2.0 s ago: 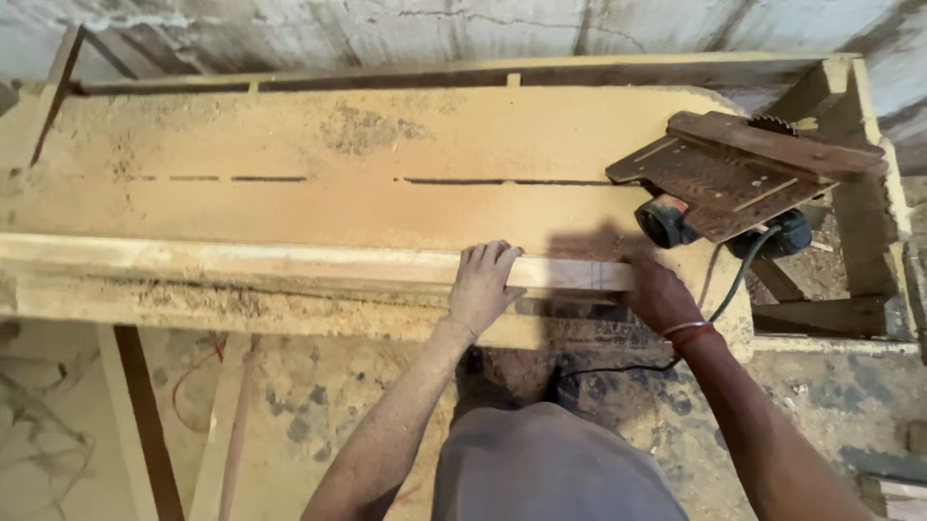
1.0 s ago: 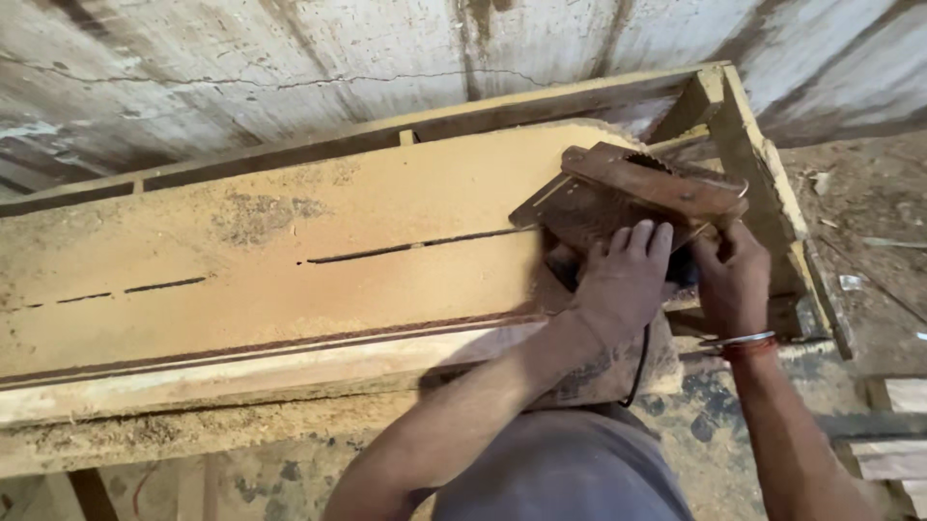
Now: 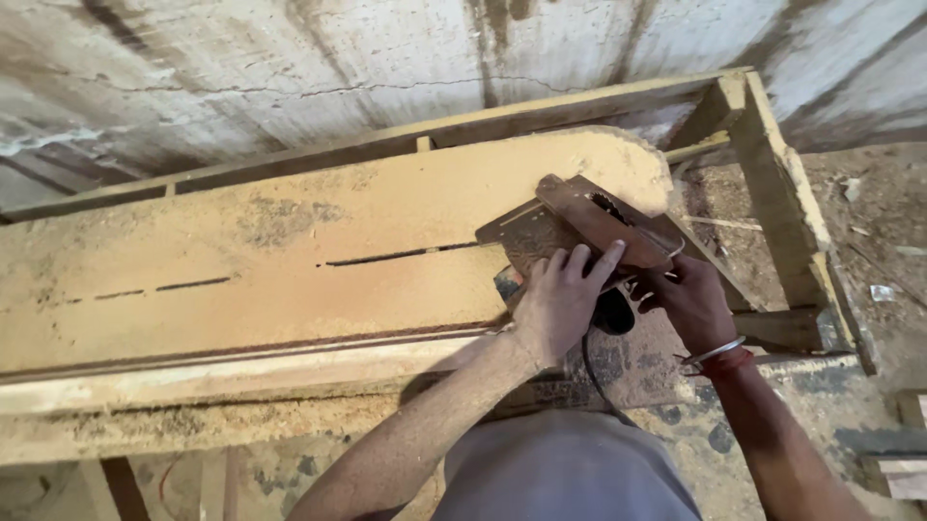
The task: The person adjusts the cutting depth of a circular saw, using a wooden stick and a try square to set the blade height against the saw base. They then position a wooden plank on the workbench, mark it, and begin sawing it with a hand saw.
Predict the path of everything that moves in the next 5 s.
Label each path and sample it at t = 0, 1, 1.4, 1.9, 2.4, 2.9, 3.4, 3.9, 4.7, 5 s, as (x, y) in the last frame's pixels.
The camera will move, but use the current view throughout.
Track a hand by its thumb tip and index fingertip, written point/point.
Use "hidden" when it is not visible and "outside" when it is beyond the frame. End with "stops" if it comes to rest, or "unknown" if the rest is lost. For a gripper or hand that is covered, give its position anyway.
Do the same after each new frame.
left hand: (583, 286)/(612, 235) (585, 298)/(614, 237) (565, 308)/(608, 251) (571, 312)/(613, 248) (580, 308)/(620, 239) (582, 307)/(620, 237) (583, 304)/(619, 236) stops
right hand: (646, 270)/(630, 268) (631, 269)/(615, 271) (624, 284)/(612, 281) (628, 276)/(611, 268) (624, 276)/(610, 268) (624, 272)/(610, 260) (630, 273)/(615, 264) (628, 267)/(614, 258) (626, 271)/(611, 261) (631, 272)/(614, 270)

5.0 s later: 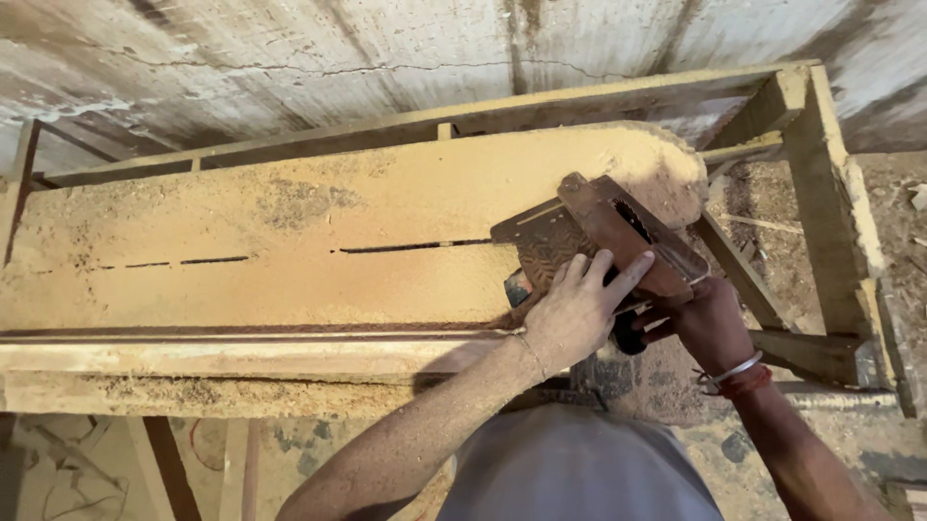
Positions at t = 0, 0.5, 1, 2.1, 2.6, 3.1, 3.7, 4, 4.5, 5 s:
circular saw with wooden guide: (594, 252) (594, 256) (598, 257) (594, 270) (591, 268) (591, 268) (591, 268) (591, 268) (591, 268) (600, 261)
flat brown wooden stick: hidden hidden outside outside hidden hidden outside outside (514, 174) (774, 425)
left hand: (604, 313)/(646, 251) (603, 308)/(648, 246) (617, 305)/(645, 244) (465, 51)/(459, 20) unknown
right hand: (656, 289)/(638, 284) (661, 282)/(643, 275) (660, 272)/(642, 271) (671, 308)/(669, 297) (714, 443)/(715, 431) (730, 388)/(722, 377) (743, 372)/(738, 367) (723, 376)/(709, 370) (655, 350)/(644, 322) (713, 379)/(690, 405)

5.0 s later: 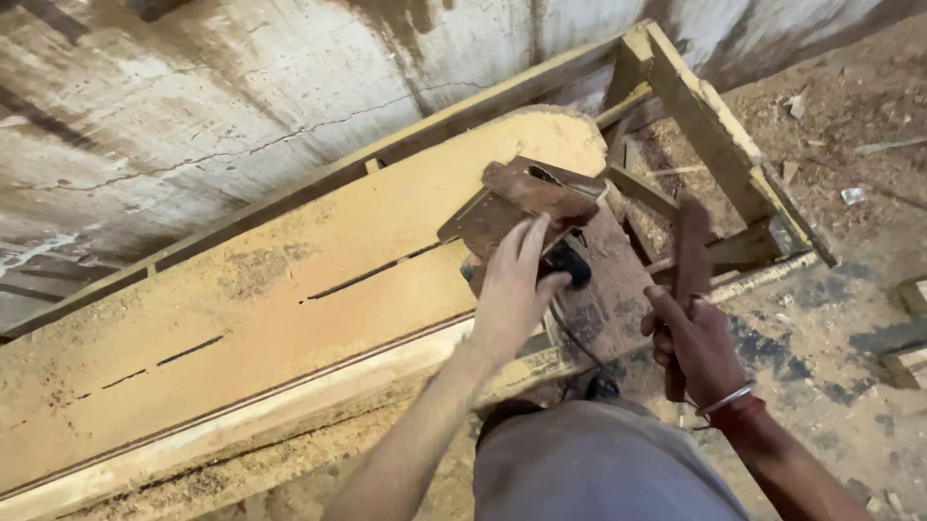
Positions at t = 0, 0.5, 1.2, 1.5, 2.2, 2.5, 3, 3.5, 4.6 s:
flat brown wooden stick: (690, 289) (669, 283) (695, 296) (709, 306) (638, 312) (666, 301) (629, 305) (679, 294) (601, 273)
left hand: (560, 281)/(544, 225) (538, 257)/(541, 198) (544, 255)/(552, 196) (543, 255)/(549, 196) (537, 256)/(544, 194) (537, 256)/(543, 195) (535, 254)/(543, 193) (510, 254)/(529, 199) (511, 223)/(520, 169)
right hand: (654, 290)/(648, 322) (648, 309)/(631, 332) (665, 352)/(672, 328) (688, 357)/(699, 332) (658, 353)/(661, 321) (659, 364)/(669, 337) (645, 359)/(650, 330) (644, 338)/(642, 330) (569, 317)/(580, 304)

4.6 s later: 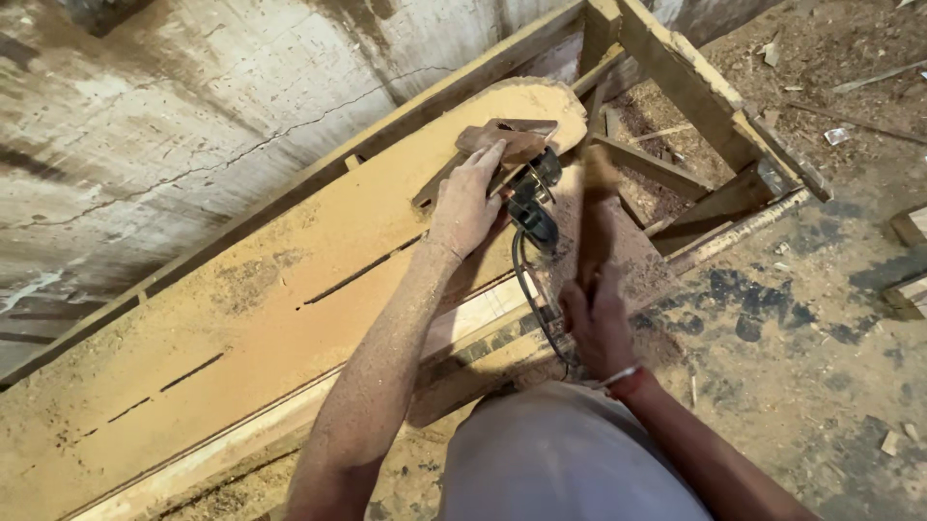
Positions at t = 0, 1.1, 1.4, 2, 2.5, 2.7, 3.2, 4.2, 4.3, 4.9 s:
flat brown wooden stick: (594, 232) (544, 227) (540, 236) (398, 298) (400, 307) stops
right hand: (567, 282)/(577, 268) (557, 281)/(563, 272) (561, 291)/(568, 281) (472, 306)/(468, 294) (545, 171)/(537, 164) (539, 169)/(532, 167) (550, 166)/(542, 167) stops

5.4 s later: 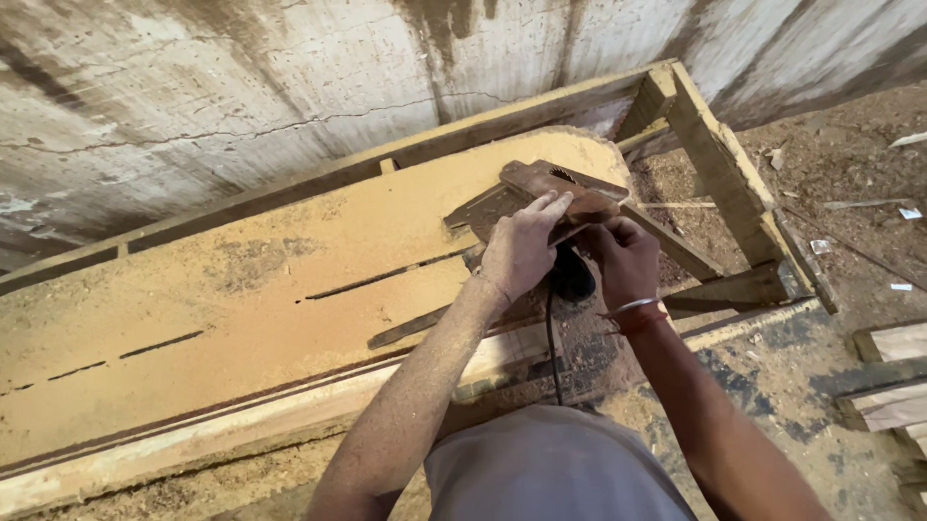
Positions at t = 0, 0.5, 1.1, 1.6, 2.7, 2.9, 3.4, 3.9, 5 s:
right hand: (595, 222)/(590, 225) (585, 223)/(581, 214) (592, 225)/(587, 211) (601, 220)/(587, 220) (593, 223)/(586, 212) (588, 218)/(584, 213) (595, 214)/(579, 202) (598, 218)/(590, 202) (577, 217)/(566, 202)

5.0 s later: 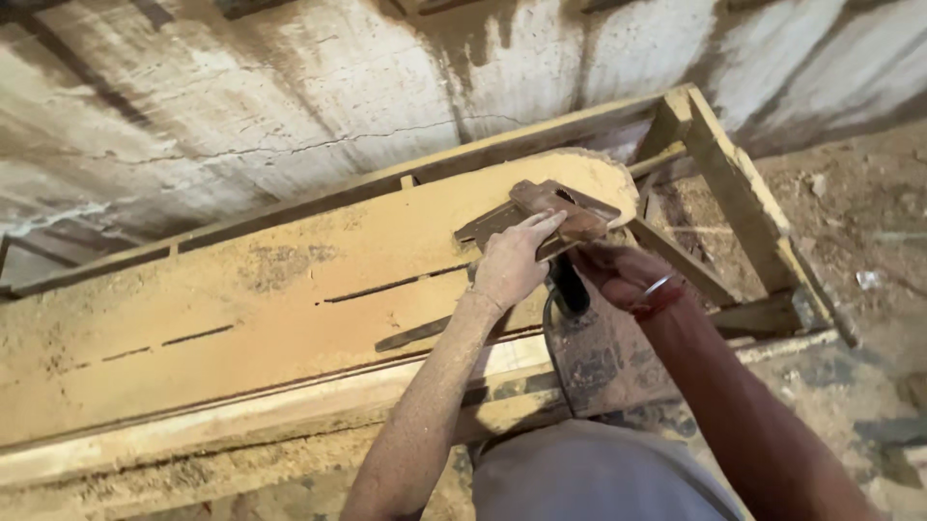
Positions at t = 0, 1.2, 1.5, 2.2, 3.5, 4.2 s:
circular saw with wooden guide: (543, 236) (542, 239) (541, 237) (542, 236) (545, 236) (517, 254)
left hand: (538, 263)/(562, 212) (537, 269)/(560, 215) (535, 268)/(560, 215) (534, 270)/(559, 217) (534, 270)/(558, 215) (510, 311)/(508, 253)
right hand: (587, 238)/(577, 223) (588, 245)/(581, 233) (586, 251)/(579, 241) (590, 247)/(581, 245) (640, 227)/(613, 240) (554, 251)/(562, 287)

